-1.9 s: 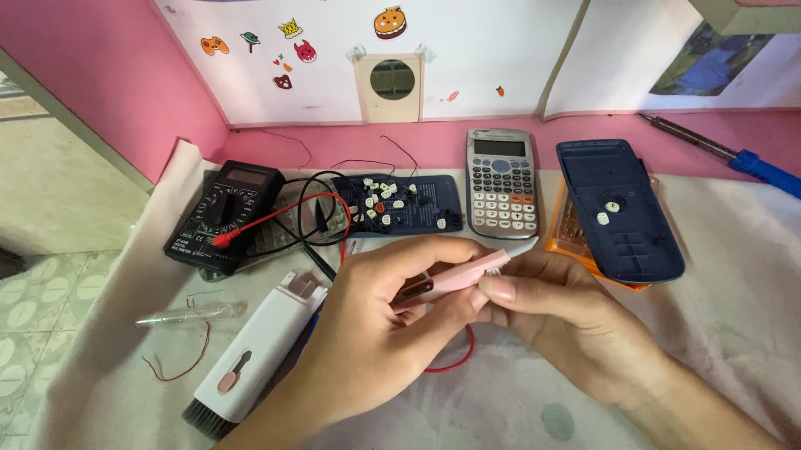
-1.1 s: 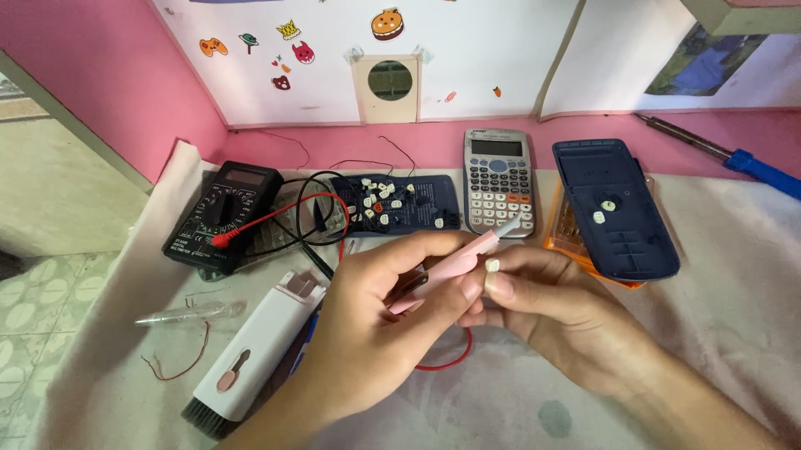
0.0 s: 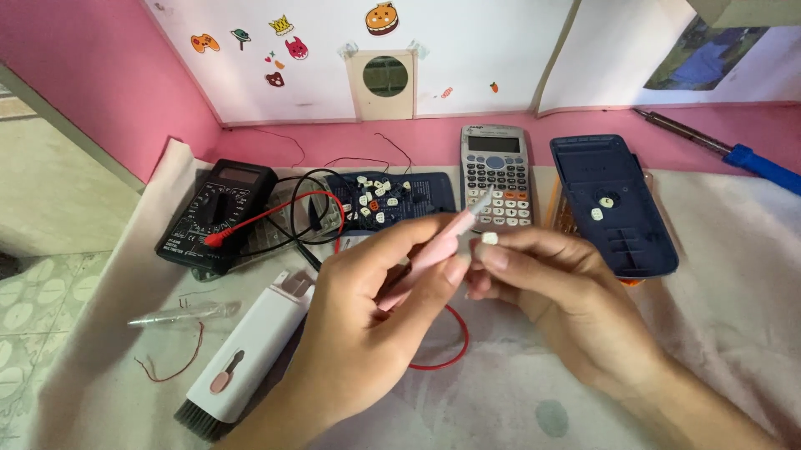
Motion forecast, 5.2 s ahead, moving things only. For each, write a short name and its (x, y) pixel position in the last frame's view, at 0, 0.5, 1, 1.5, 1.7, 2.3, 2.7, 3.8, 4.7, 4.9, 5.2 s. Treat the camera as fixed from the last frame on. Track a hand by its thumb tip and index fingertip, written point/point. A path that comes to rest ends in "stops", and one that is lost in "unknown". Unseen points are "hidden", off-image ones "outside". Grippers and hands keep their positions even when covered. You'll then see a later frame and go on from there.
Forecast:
pink cleaning pen with brush: (436, 252) (442, 257) (447, 265) (451, 268) (452, 267) (441, 260) (436, 263) (468, 259) (462, 251) (475, 260) (473, 264)
small white calculator key: (489, 238) (485, 240) (484, 244) (491, 241) (489, 243) (492, 233) (471, 259) (502, 238) (500, 241) stops
left hand: (459, 265)/(473, 222) (469, 269)/(476, 207) (467, 279)/(474, 215) (472, 281)/(480, 216) (476, 282)/(481, 217) (466, 272)/(472, 209) (466, 271)/(478, 256) (467, 282)/(482, 216) (460, 275)/(464, 206) (471, 284)/(482, 216) (471, 291)/(482, 222)
right hand: (493, 258)/(477, 260) (506, 256)/(476, 249) (506, 260)/(477, 263) (511, 254)/(479, 248) (509, 256)/(479, 257) (514, 246)/(480, 256) (490, 266)/(451, 271) (514, 243)/(487, 239) (512, 248)/(489, 252) (507, 252)/(492, 262) (508, 249)/(488, 244)

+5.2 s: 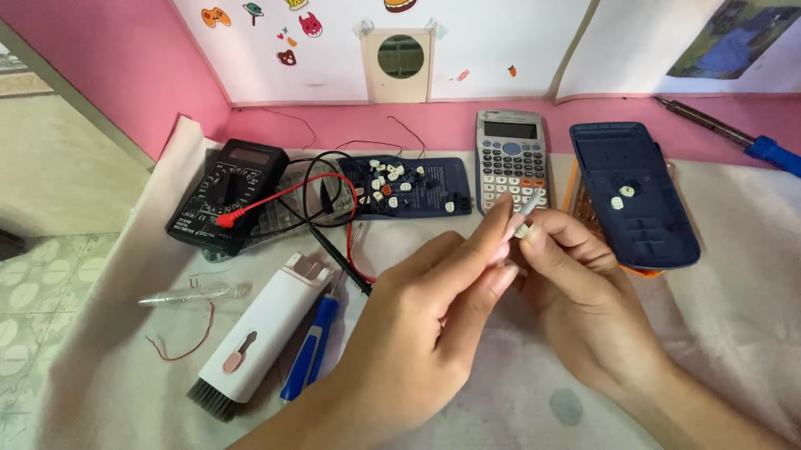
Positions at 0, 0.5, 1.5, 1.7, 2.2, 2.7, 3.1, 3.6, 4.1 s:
pink cleaning pen with brush: (501, 250) (502, 247) (510, 248) (510, 249) (510, 249) (516, 255) (515, 252) (501, 249) (499, 247)
right hand: (533, 236)/(511, 231) (535, 237)/(509, 230) (536, 239)/(512, 242) (540, 238)/(518, 241) (537, 239)/(515, 234) (536, 237)/(518, 247) (536, 240)/(518, 248) (534, 241)/(517, 242) (533, 237)/(515, 239)

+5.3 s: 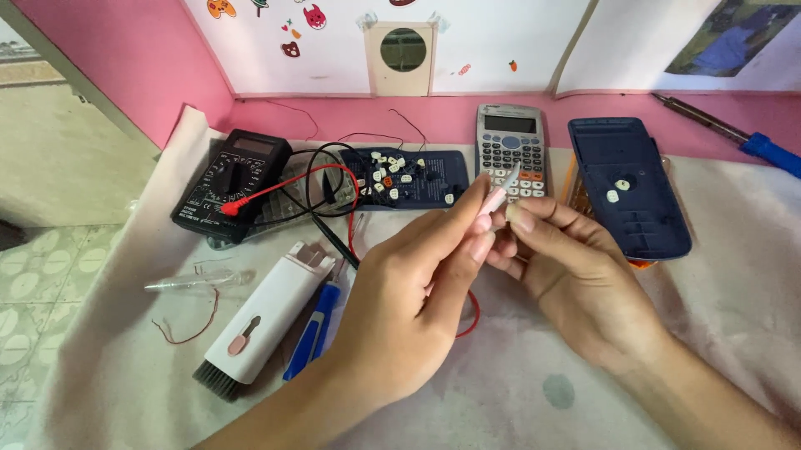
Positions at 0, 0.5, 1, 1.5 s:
pink cleaning pen with brush: (483, 219) (498, 229) (509, 240) (505, 227)
left hand: (479, 246)/(489, 182) (496, 261)/(503, 192) (509, 267)/(517, 193) (501, 258)/(517, 181)
right hand: (521, 218)/(505, 213) (519, 237)/(514, 204) (527, 231)/(531, 209) (523, 239)/(536, 183)

